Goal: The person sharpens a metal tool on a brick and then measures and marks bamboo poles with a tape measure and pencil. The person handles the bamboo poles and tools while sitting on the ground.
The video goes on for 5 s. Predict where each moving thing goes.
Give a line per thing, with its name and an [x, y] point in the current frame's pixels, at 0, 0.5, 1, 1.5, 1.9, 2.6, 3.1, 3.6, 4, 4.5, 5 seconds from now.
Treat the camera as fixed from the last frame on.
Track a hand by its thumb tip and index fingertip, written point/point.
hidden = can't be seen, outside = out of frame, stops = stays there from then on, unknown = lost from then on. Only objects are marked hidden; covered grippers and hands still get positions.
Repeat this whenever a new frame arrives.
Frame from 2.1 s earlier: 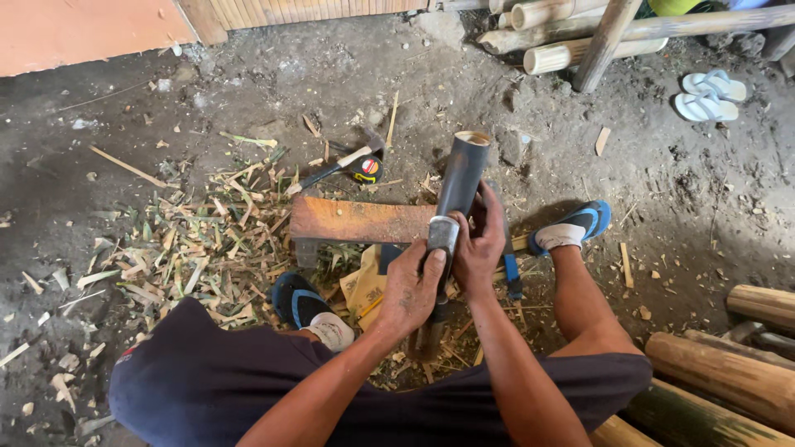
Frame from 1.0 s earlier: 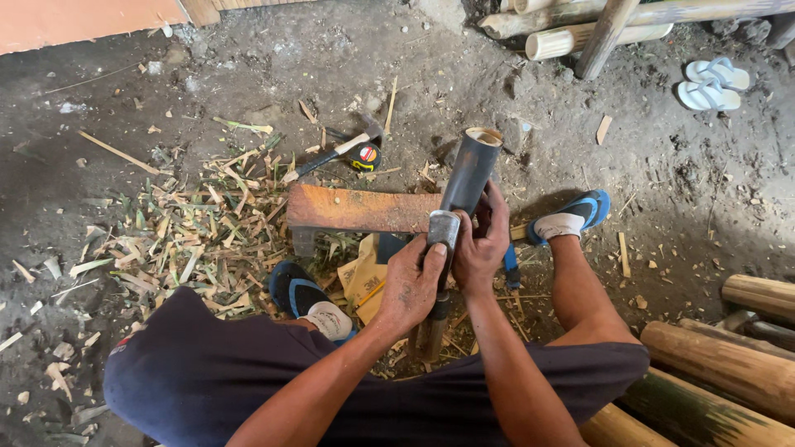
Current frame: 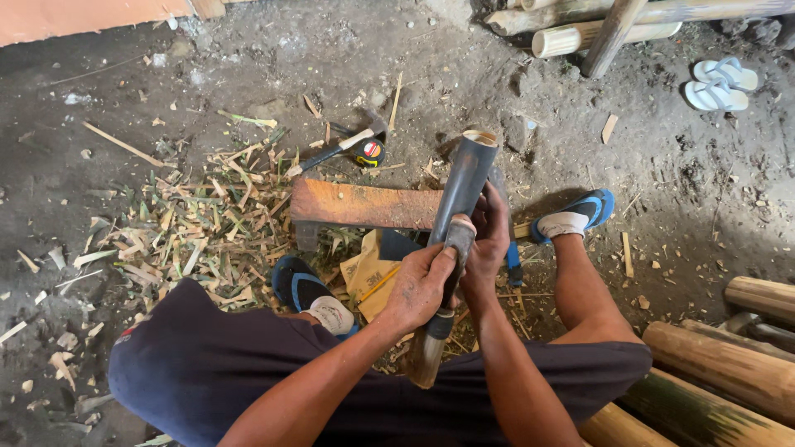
dark grey tube: [461, 195] [461, 200] [583, 190] [498, 166] [362, 223] [348, 261] [272, 232] [130, 365] outside [187, 441] outside
metal chisel with wooden handle: [442, 299] [440, 310] [461, 215] [448, 179] [345, 235] [370, 240] [317, 184] [102, 370] outside outside [205, 329]
yellow pencil: [379, 284] [379, 284] [379, 284] [379, 284] [379, 284] [379, 284] [378, 167] [231, 267] [194, 336] [225, 317] [247, 283]
yellow-backed sandpaper sheet: [373, 273] [373, 273] [373, 273] [373, 273] [373, 273] [373, 273] [338, 219] [154, 372] outside outside outside
left hand: [450, 250]/[460, 270] [449, 254]/[460, 278] [475, 161]/[480, 170] [516, 172]/[483, 113] [379, 216]/[366, 220] [372, 260]/[353, 264] [323, 214]/[299, 205] [183, 340]/[164, 333] [186, 438]/[174, 431] [221, 414]/[211, 414] [218, 326]/[199, 324]
right hand: [451, 216]/[483, 183] [455, 220]/[486, 186] [576, 190]/[624, 153] [508, 166]/[512, 142] [399, 213]/[392, 227] [416, 271]/[425, 253] [385, 191]/[384, 181] [246, 282]/[241, 276] [218, 345]/[217, 338] [250, 319]/[255, 311] [265, 288]/[269, 283]

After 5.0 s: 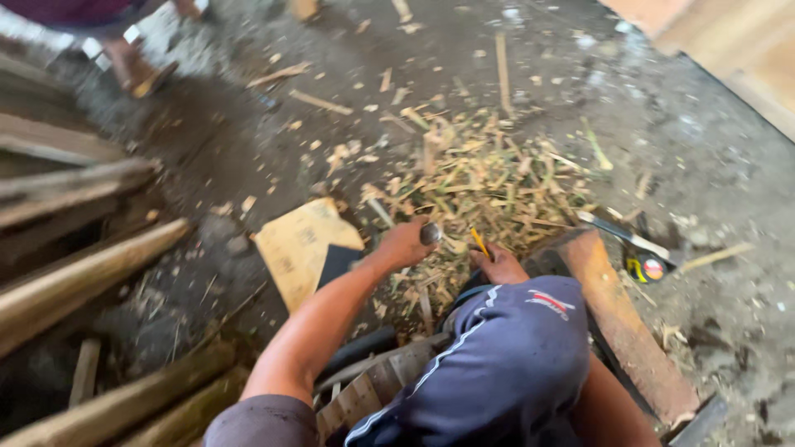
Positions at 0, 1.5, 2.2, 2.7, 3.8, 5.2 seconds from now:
metal chisel with wooden handle: [425, 236] [586, 361] hidden hidden hidden hidden
yellow pencil: [481, 245] [622, 359] [577, 288] [549, 272] [599, 245] [363, 222]
black and yellow tape measure: [647, 267] [660, 263] [570, 234] hidden hidden [382, 282]
reddish wooden block with feet: [625, 325] [625, 325] [625, 325] [625, 325] [557, 248] [199, 224]
left hand: [435, 245]/[425, 228] [629, 277]/[658, 265] [543, 257]/[542, 211] [508, 262]/[517, 228] [548, 282]/[583, 228] [226, 245]/[202, 216]
right hand: [474, 255]/[475, 254] [609, 347]/[594, 352] [559, 298]/[564, 295] [538, 279]/[535, 283] [588, 255]/[585, 268] [377, 238]/[384, 224]

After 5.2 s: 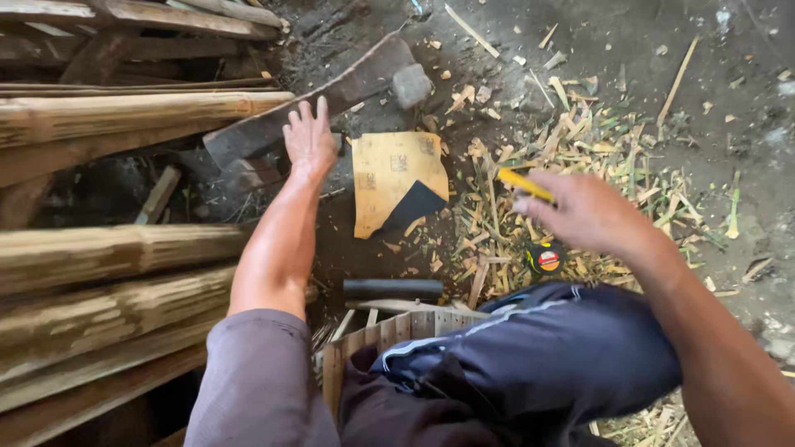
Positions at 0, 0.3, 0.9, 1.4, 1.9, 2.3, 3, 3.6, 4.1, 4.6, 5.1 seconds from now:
yellow pencil: [528, 186] [422, 200] [378, 190] [407, 198] [584, 189] [794, 405] outside outside outside outside outside
reddish wooden block with feet: [313, 106] [307, 102] [313, 96] [237, 198] [223, 178] [223, 178] hidden hidden hidden hidden hidden
left hand: [328, 138]/[319, 99] [382, 151]/[368, 126] [314, 102]/[313, 70] [241, 159]/[235, 151] [563, 161]/[566, 141] [761, 383]/outside outside/[701, 443] outside outside outside outside
right hand: [517, 206]/[522, 194] [437, 217]/[434, 192] [381, 209]/[375, 176] [401, 219]/[400, 188] [595, 219]/[590, 189] [769, 410]/[763, 394] outside outside outside outside outside

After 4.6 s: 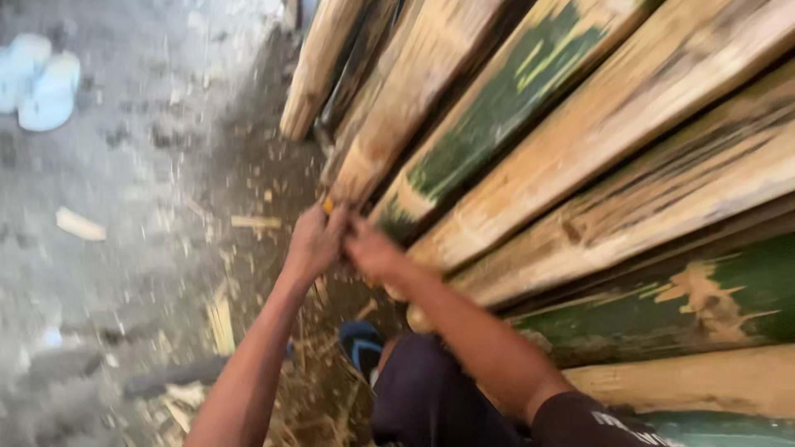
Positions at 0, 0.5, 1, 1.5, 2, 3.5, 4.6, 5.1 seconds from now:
yellow pencil: [329, 207] [446, 128] outside [715, 47] [671, 17] outside outside outside
green bamboo pole with shaved nodes: [509, 106] [509, 106] outside outside outside outside outside outside
left hand: [342, 201]/[341, 203] [487, 90]/[467, 115] outside outside outside outside outside outside
right hand: [335, 237]/[325, 215] [453, 153]/[439, 169] outside [688, 43]/[679, 49] [601, 25]/outside outside outside outside

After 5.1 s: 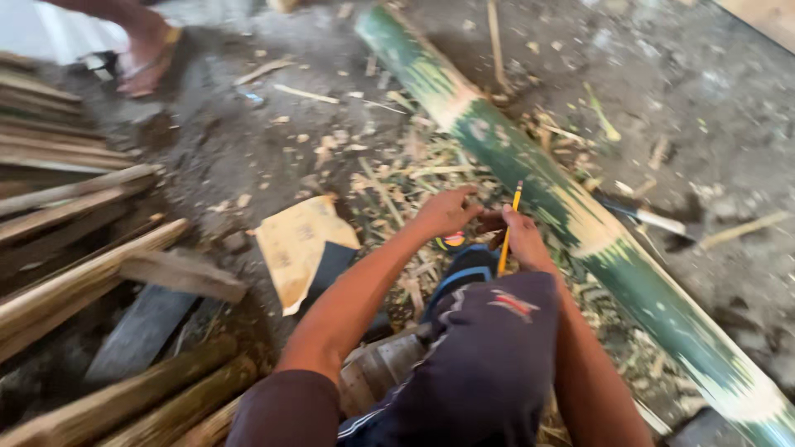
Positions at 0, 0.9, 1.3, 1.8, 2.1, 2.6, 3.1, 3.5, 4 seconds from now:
yellow pencil: [509, 230] [599, 330] [470, 225] [464, 225] [545, 215] [581, 249] [598, 275] [599, 270] [607, 267]
black and yellow tape measure: [452, 238] [452, 238] [454, 240] [456, 242] [473, 233] [509, 214] [543, 201] [592, 242] [588, 244]
green bamboo pole with shaved nodes: [586, 226] [599, 236] [601, 228] [601, 228] [601, 228] [615, 245] [610, 264] [600, 265] [598, 260]
left hand: [480, 213]/[475, 191] [544, 229]/[587, 217] [477, 222]/[486, 186] [453, 266]/[459, 229] [451, 259]/[455, 228] [511, 189]/[520, 194] [578, 198]/[556, 193] [626, 228]/[625, 224] [607, 218]/[602, 222]
right hand: [509, 210]/[488, 223] [636, 324]/[608, 306] [465, 239]/[455, 214] [469, 234]/[463, 223] [534, 228]/[551, 220] [581, 267]/[605, 237] [582, 287]/[621, 257] [580, 283]/[613, 255] [587, 279]/[618, 256]

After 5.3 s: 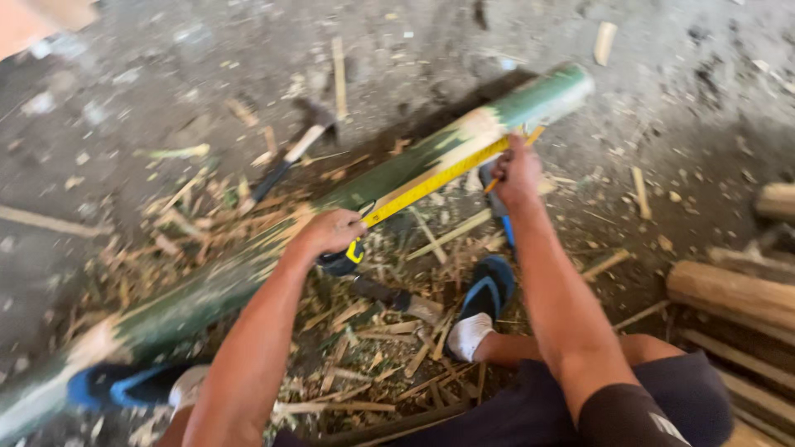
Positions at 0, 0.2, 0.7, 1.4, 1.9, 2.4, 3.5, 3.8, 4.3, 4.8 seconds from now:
yellow pencil: [512, 161] [517, 153] [524, 113] [526, 121] [524, 139] [518, 133] [521, 127] [462, 150] [280, 256] [189, 324]
black and yellow tape measure: [340, 256] [408, 215] [455, 179] [429, 194] [436, 195] [437, 195] [432, 197] [367, 232] [211, 315] [119, 373]
left hand: [365, 227]/[360, 228] [428, 182]/[419, 189] [473, 143]/[464, 149] [447, 158]/[425, 166] [433, 160]/[423, 171] [434, 156]/[421, 169] [436, 159]/[420, 171] [368, 202]/[359, 205] [189, 285]/[187, 286] [81, 351]/[81, 352]
right hand: [514, 135]/[515, 151] [507, 135]/[503, 144] [508, 117]/[508, 127] [541, 104]/[514, 124] [492, 138]/[491, 131] [486, 141]/[489, 137] [484, 137]/[490, 137] [420, 169]/[423, 170] [251, 277]/[255, 277] [148, 330]/[144, 323]

